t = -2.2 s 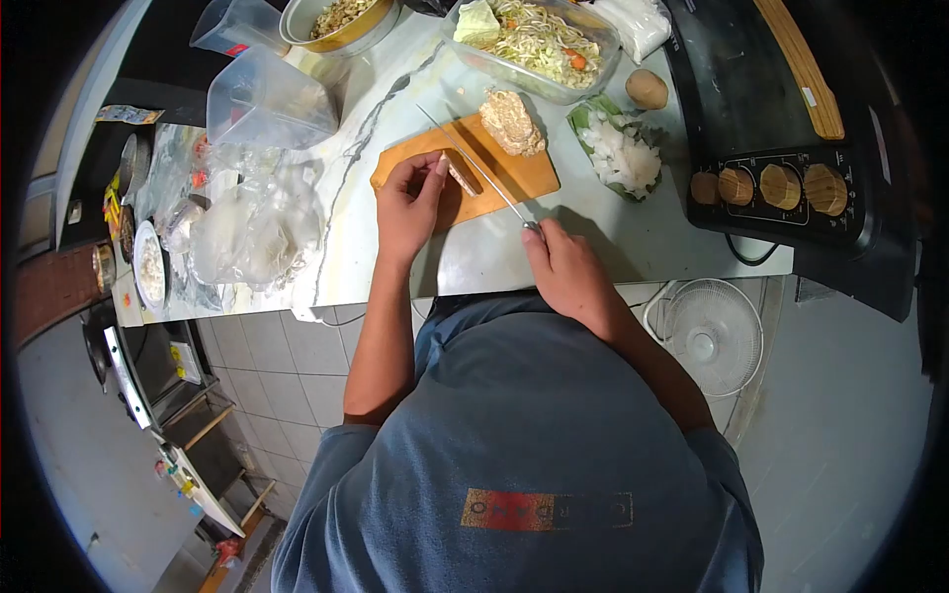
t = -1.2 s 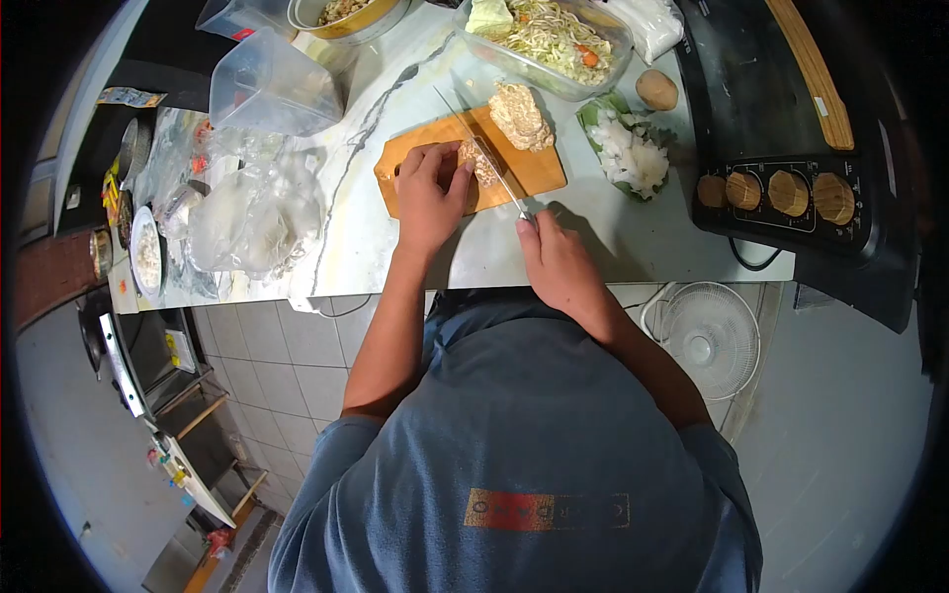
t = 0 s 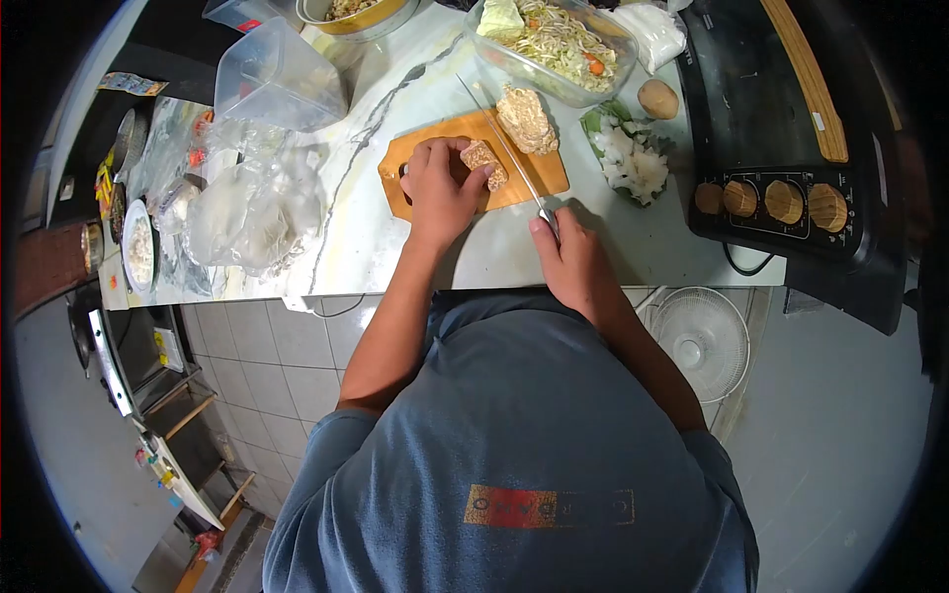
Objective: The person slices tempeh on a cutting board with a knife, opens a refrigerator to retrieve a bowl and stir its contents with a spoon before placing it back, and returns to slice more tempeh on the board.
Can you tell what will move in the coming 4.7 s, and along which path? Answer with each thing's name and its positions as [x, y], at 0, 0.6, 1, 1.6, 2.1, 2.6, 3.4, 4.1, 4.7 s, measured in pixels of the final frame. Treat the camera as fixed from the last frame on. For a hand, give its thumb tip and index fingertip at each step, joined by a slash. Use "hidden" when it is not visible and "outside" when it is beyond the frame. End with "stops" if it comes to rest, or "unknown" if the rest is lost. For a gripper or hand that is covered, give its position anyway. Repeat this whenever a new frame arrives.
kitchen knife: [513, 160] [523, 147] [515, 157] [512, 163] [521, 160] [485, 162] [485, 162] [485, 160] [491, 168]
left hand: [484, 169]/[463, 144] [480, 171]/[478, 156] [470, 170]/[464, 151] [494, 184]/[456, 142] [495, 189]/[465, 140] [480, 185]/[465, 151] [477, 168]/[460, 148] [472, 130]/[450, 154] [463, 156]/[446, 157]

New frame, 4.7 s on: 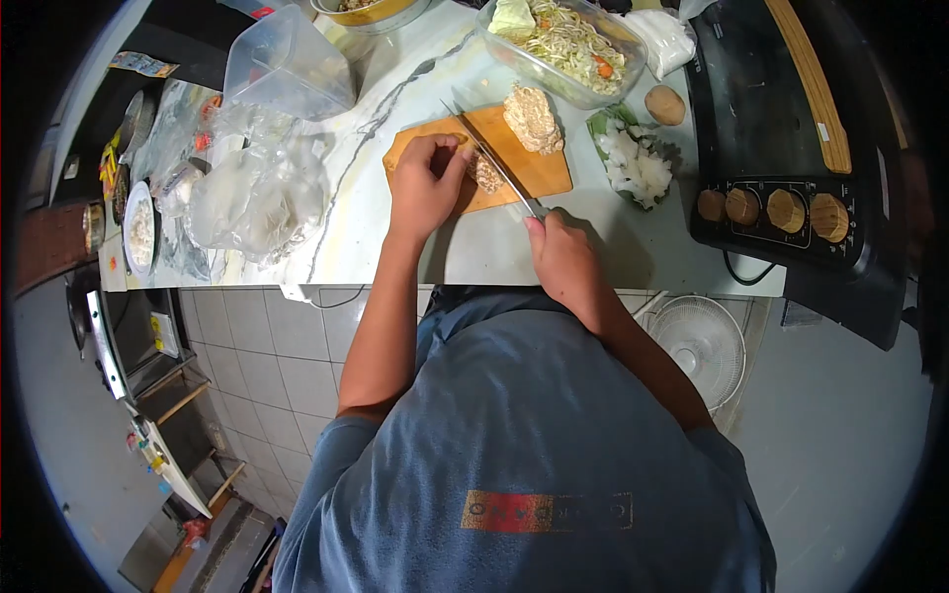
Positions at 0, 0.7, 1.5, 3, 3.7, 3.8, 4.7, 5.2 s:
kitchen knife: [495, 165] [485, 162] [484, 161] [491, 166] [483, 161] [478, 162] stops
left hand: [468, 151]/[451, 151] [470, 177]/[463, 157] [471, 133]/[455, 149] [463, 174]/[454, 159] [457, 172]/[452, 160] [457, 172]/[452, 160] [460, 139]/[449, 157] [455, 145]/[446, 156]

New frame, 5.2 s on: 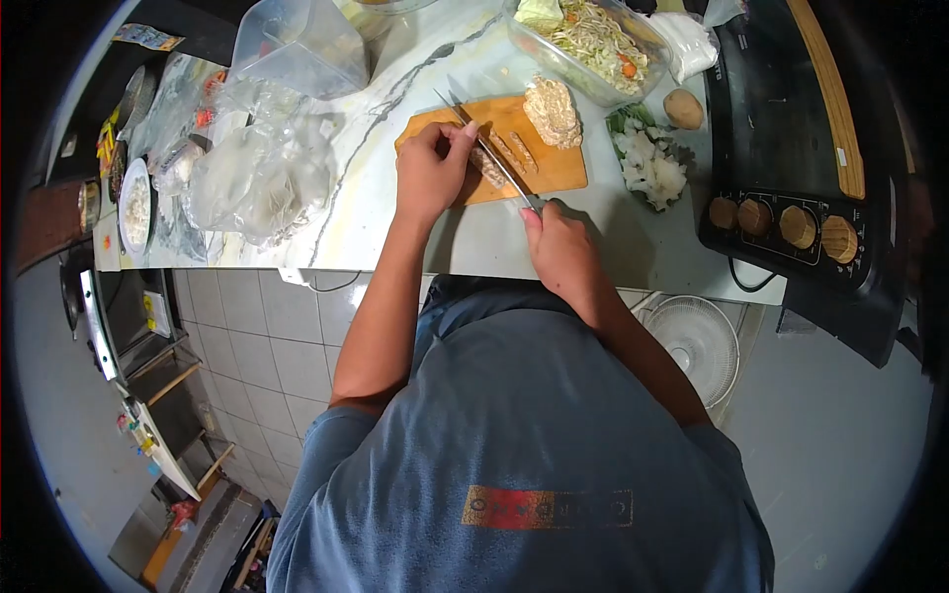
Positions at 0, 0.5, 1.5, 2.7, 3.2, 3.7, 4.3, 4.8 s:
kitchen knife: [489, 154] [491, 155] [483, 160] [483, 163] [478, 163] [479, 164] [494, 165] [515, 154]
left hand: [473, 133]/[461, 143] [465, 160]/[459, 150] [476, 134]/[458, 152] [462, 161]/[457, 155] [463, 142]/[450, 149] [467, 140]/[451, 156] [467, 172]/[457, 158] [478, 188]/[469, 173]
right hand: [526, 212]/[544, 226] [529, 217]/[545, 233] [520, 216]/[539, 232] [522, 222]/[540, 236] [517, 219]/[537, 233] [516, 221]/[538, 233] [528, 224]/[550, 236] [549, 221]/[570, 237]

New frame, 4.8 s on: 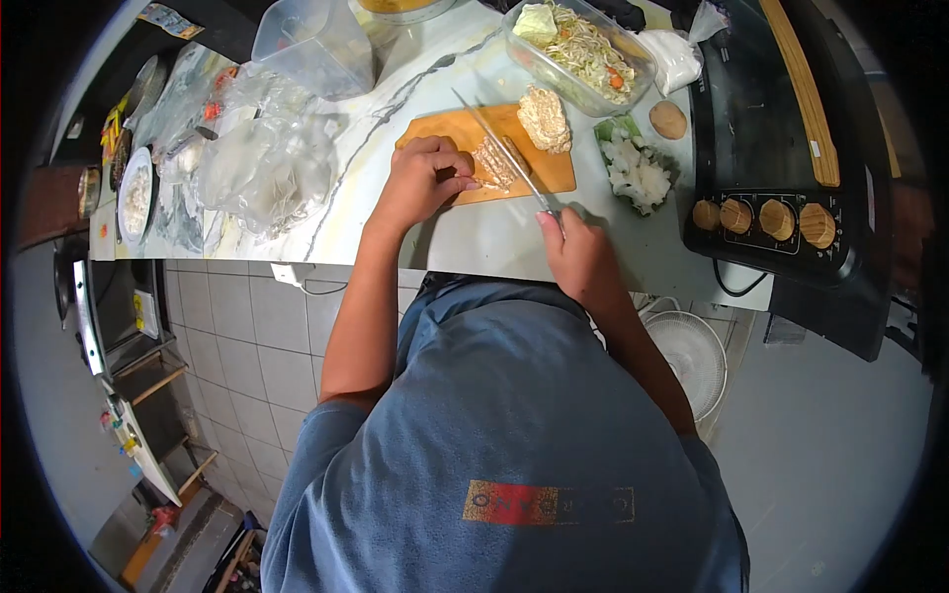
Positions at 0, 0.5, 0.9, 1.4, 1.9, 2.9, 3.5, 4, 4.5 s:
kitchen knife: [509, 156] [568, 151] [582, 148] [587, 146] [595, 152] [532, 173] [479, 163] [492, 167] [551, 171]
small tempeh piece: [495, 162] [507, 164] [502, 165] [494, 154] [491, 151] [489, 125] stops
left hand: [472, 188]/[465, 173] [488, 185]/[519, 150] [489, 180]/[510, 150] [492, 170]/[490, 141] [483, 165]/[480, 149] [439, 168]/[424, 135] [399, 183]/[394, 183] [437, 167]/[423, 172] [672, 236]/[661, 235]
right hand: [539, 218]/[558, 236] [592, 223]/[603, 243] [601, 223]/[611, 247] [607, 221]/[614, 244] [607, 226]/[614, 251] [569, 220]/[581, 222] [533, 202]/[545, 184] [574, 204]/[580, 196] [702, 307]/[702, 305]

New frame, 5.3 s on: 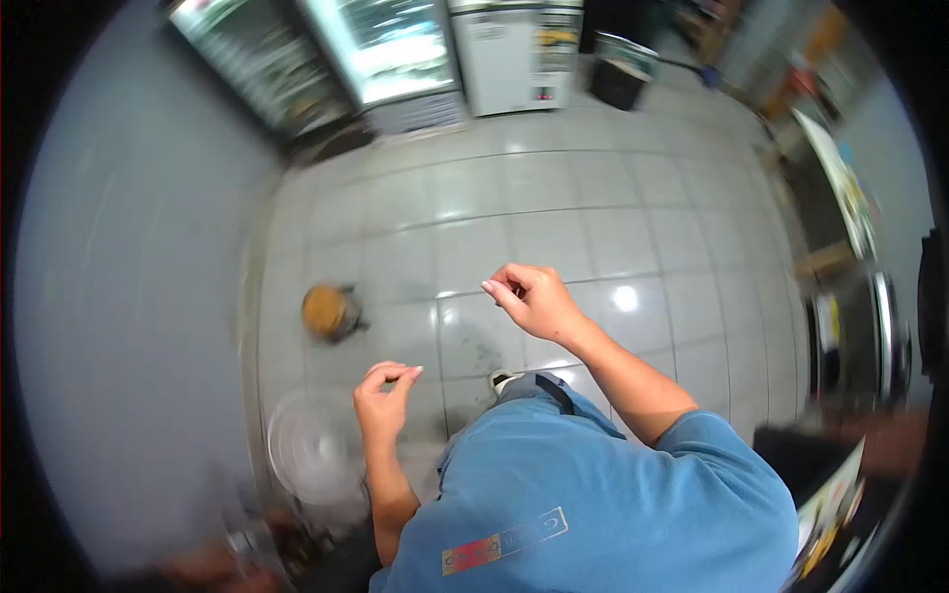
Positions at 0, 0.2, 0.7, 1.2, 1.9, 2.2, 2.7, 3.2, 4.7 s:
left hand: [413, 371]/[409, 373] [492, 260]/[493, 267] [563, 148]/[561, 146] [629, 101]/[631, 101] [766, 120]/[761, 124] [785, 112]/[783, 113] [812, 124]/[809, 128] [845, 143]/[843, 142] [878, 206]/[879, 210]
right hand: [489, 290]/[500, 295] [602, 243]/[605, 253] [632, 157]/[623, 165] [680, 134]/[676, 142] [797, 168]/[793, 172] [806, 157]/[803, 159] [826, 168]/[823, 169] [862, 176]/[859, 177] [871, 202]/[871, 206]

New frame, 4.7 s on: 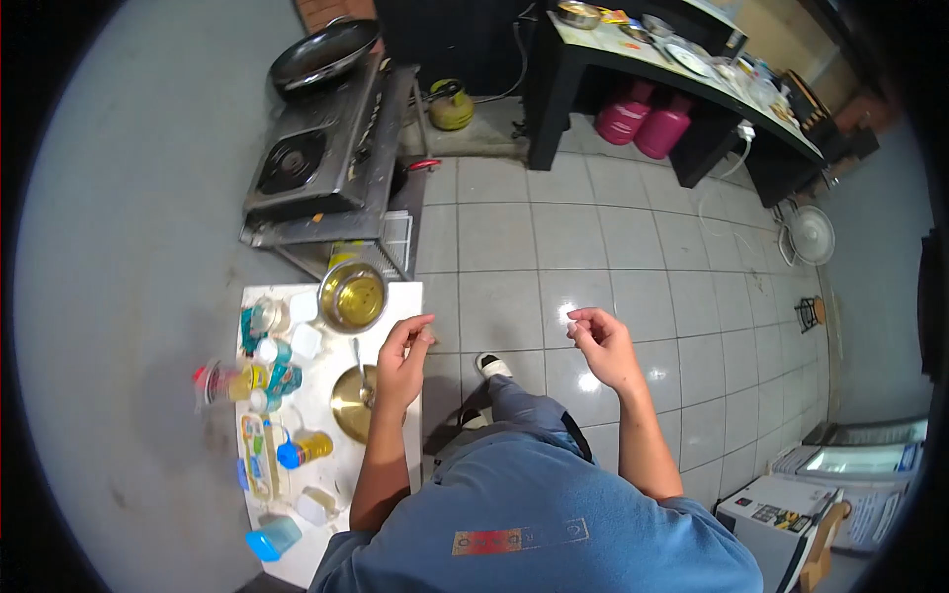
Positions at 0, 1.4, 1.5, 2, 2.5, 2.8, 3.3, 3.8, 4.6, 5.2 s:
left hand: [425, 335]/[429, 318] [262, 381]/[258, 377] [265, 387]/[267, 385] [260, 412]/[280, 431] [290, 365]/[295, 394] [378, 315]/[369, 342] [697, 264]/[695, 281] [823, 311]/[820, 313] [861, 306]/[859, 304] [879, 320]/[878, 322]
right hand: [571, 327]/[569, 319] [287, 233]/[289, 235] [289, 228]/[295, 227] [318, 190]/[340, 184] [421, 209]/[454, 213] [573, 236]/[602, 256] [774, 336]/[777, 357] [832, 397]/[826, 404] [858, 374]/[855, 375] [882, 375]/[880, 376]

